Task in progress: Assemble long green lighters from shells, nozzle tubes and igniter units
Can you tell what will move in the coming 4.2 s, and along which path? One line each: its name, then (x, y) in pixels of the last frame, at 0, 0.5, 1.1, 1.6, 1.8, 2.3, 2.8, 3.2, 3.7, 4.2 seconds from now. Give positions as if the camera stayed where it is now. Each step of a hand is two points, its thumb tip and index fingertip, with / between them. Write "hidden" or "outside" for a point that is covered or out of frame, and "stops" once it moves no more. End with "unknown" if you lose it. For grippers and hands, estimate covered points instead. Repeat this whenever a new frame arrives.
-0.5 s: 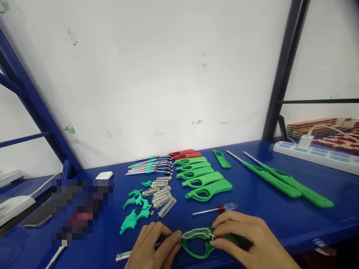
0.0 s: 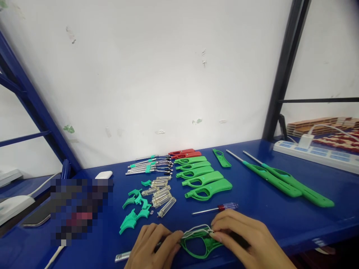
metal nozzle tube with teal collar: (154, 248) (166, 242) (154, 247) (154, 247) (156, 246) (134, 253) (135, 255) (135, 255) (135, 255) (136, 252)
teal plastic trigger: (131, 218) (131, 218) (130, 222) (131, 222) (166, 231) (199, 241) (201, 241) (201, 241) (200, 242) (201, 239)

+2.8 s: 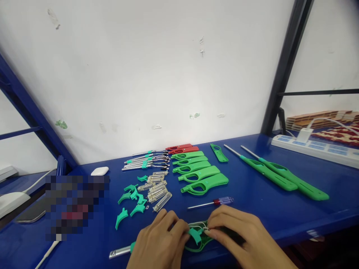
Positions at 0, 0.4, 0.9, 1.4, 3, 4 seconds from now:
metal nozzle tube with teal collar: (129, 250) (129, 249) (129, 249) (130, 247) (136, 247) (137, 247)
teal plastic trigger: (195, 235) (195, 234) (195, 235) (195, 233) hidden (203, 229)

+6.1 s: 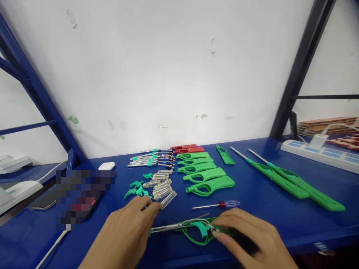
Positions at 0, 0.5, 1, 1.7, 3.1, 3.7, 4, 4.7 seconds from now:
clear plastic fuel tank: (168, 200) (168, 200) (169, 205) (173, 179) (164, 188) (156, 192) (154, 194) (170, 182)
small metal lever clip: (152, 204) (152, 204) (151, 197) (148, 186) (155, 188) (145, 196) (144, 198) hidden
left hand: (143, 214)/(157, 217) (142, 204)/(149, 206) (149, 201)/(153, 206) (144, 187)/(145, 187) (156, 189)/(156, 191) (150, 189)/(130, 205) (150, 193)/(127, 210) (139, 188)/(139, 188)
right hand: (214, 231)/(214, 231) (193, 213)/(185, 210) (180, 206)/(171, 204) (172, 183)/(166, 175) (167, 189)/(161, 191) (174, 192)/(159, 197) (173, 193)/(158, 199) (172, 186)/(166, 186)

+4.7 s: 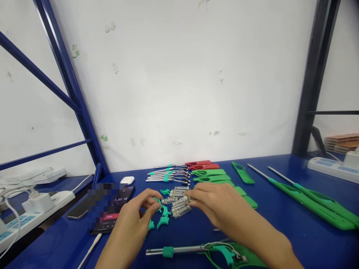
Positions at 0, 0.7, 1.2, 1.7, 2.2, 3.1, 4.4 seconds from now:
green lighter shell half: (238, 256) (238, 256) (238, 256) (238, 256) (247, 254) (242, 259) (240, 258)
metal nozzle tube with teal collar: (179, 250) (179, 250) (179, 250) (179, 250) (164, 250) (167, 253) (168, 252)
clear plastic fuel tank: (191, 198) (206, 188) (209, 179) (216, 174) (250, 229) (240, 237) (239, 240)
left hand: (163, 201)/(162, 202) (159, 218)/(164, 214) (187, 226)/(196, 230) (175, 215)/(182, 219) (221, 233)/(224, 241) (212, 239)/(222, 238) (214, 239)/(224, 244)
right hand: (193, 202)/(187, 202) (206, 191)/(202, 190) (213, 184)/(202, 177) (224, 179)/(211, 175) (255, 237)/(242, 239) (239, 232)/(228, 234) (237, 238)/(228, 237)

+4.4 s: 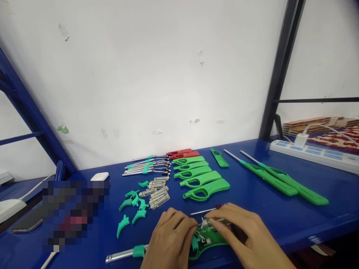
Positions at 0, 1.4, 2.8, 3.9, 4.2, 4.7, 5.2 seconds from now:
left hand: (190, 225)/(199, 227) (186, 232)/(198, 228) (187, 233)/(199, 231) (188, 230)/(199, 227) (190, 229)/(199, 231) (187, 233)/(198, 232) (185, 234)/(199, 232)
right hand: (211, 220)/(203, 220) (211, 224)/(201, 221) (209, 228)/(199, 223) (211, 226)/(200, 221) (210, 226)/(201, 222) (210, 229)/(200, 224) (210, 229)/(202, 228)

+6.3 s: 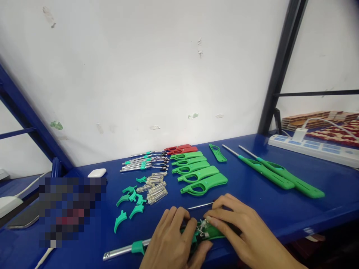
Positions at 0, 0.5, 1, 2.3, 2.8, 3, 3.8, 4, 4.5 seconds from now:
green lighter shell half: (212, 232) (212, 233) (212, 233) (211, 231) (211, 230) (211, 230) (209, 231) (206, 232) (203, 233)
metal nozzle tube with teal collar: (144, 245) (144, 245) (144, 245) (148, 232) (148, 232) (148, 231) (147, 232) (137, 233) (158, 230)
teal plastic trigger: (195, 238) (193, 237) (192, 235) hidden hidden hidden (190, 231) stops
left hand: (201, 239)/(198, 226) (199, 239)/(200, 224) (198, 238)/(196, 216) (197, 235)/(199, 229) (199, 234)/(200, 230) (199, 234)/(200, 230) (191, 232)/(199, 219) (176, 225)/(191, 218) (151, 217)/(165, 211)
right hand: (211, 216)/(206, 229) (210, 216)/(204, 229) (210, 218)/(204, 229) (210, 217)/(203, 230) (208, 219)/(204, 232) (208, 219)/(203, 230) (219, 164)/(214, 167) (210, 151)/(213, 147) (213, 156)/(214, 149)

